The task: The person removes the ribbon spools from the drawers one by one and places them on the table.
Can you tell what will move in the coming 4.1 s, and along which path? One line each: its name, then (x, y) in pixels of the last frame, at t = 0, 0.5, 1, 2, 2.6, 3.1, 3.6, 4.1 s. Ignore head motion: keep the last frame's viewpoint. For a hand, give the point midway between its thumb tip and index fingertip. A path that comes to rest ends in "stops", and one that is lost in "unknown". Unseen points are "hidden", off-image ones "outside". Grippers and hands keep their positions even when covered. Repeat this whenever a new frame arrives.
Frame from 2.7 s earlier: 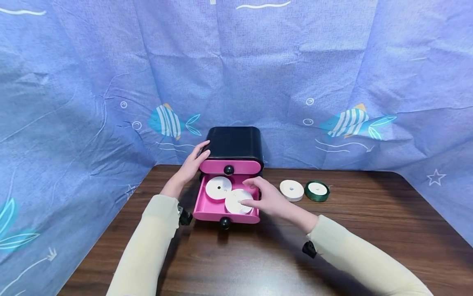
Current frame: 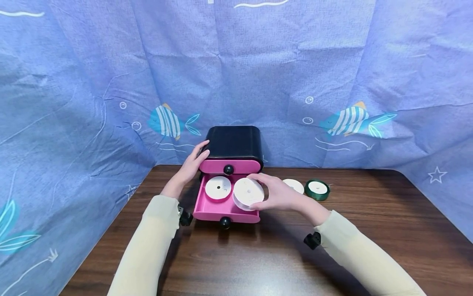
pale lavender ribbon spool: (248, 194) (279, 199) (316, 194) (349, 190) (346, 192) stops
right hand: (248, 194) (281, 198) (317, 193) (352, 188) (349, 191) (349, 190) (340, 183) (301, 187)

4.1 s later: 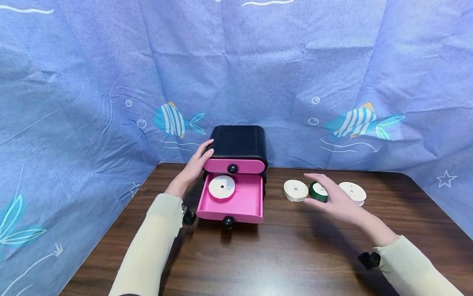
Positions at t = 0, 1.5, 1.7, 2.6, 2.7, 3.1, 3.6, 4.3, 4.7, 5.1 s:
magenta ribbon spool: (222, 188) (222, 188) (222, 188) (220, 194) (219, 194) (219, 195) (224, 192) (245, 191) (271, 195) (290, 205)
right hand: (306, 189) (230, 192) (227, 192) (218, 193) (217, 194) (217, 195) (222, 195) (244, 195) (270, 198) (291, 207)

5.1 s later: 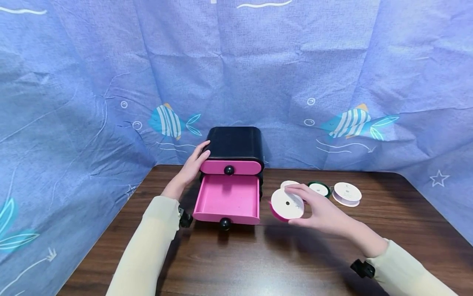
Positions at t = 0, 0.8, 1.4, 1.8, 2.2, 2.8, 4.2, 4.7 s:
magenta ribbon spool: (287, 206) (300, 213) stops
right hand: (288, 208) (299, 214) (297, 215) (297, 214) (289, 210) (253, 237) (222, 232) (224, 226)

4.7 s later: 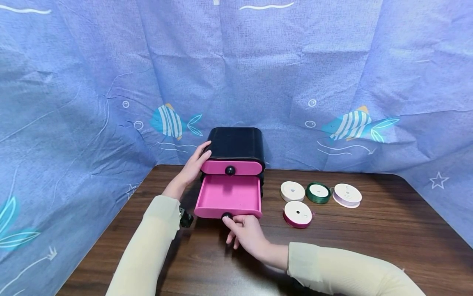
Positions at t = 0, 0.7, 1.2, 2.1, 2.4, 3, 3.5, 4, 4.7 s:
pink drawer with black knob: (229, 201) (231, 196) (232, 192) (232, 183) stops
pink drawer with black knob: hidden hidden hidden (231, 195) (231, 195) (231, 195) (232, 195) (232, 196) (232, 205)
right hand: (224, 227) (226, 217) (227, 205) (228, 189) (229, 189) (234, 202) (229, 204) (229, 205) (226, 222)

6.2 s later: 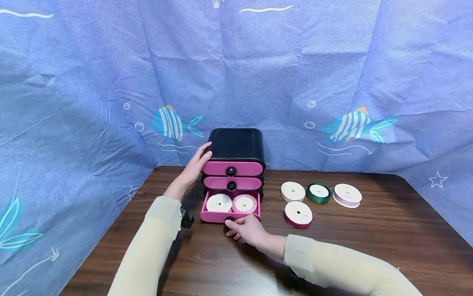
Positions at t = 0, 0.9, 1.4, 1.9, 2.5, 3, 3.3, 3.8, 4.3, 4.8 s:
right hand: (226, 228) (225, 239) (225, 245) (230, 224) (242, 206) (241, 211) (241, 213) (240, 214) (242, 211) (242, 209)

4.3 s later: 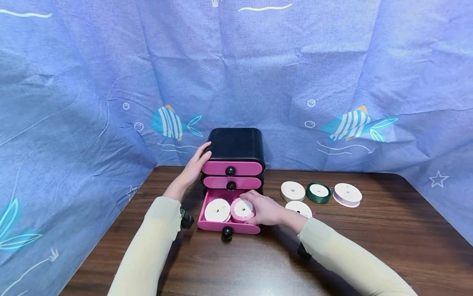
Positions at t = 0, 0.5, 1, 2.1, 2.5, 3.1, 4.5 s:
light pink ribbon spool: (243, 210) (245, 209) (252, 203) (321, 195) (340, 203) (332, 212) (327, 214)
right hand: (242, 211) (242, 209) (251, 204) (321, 197) (339, 203) (333, 212) (328, 204)

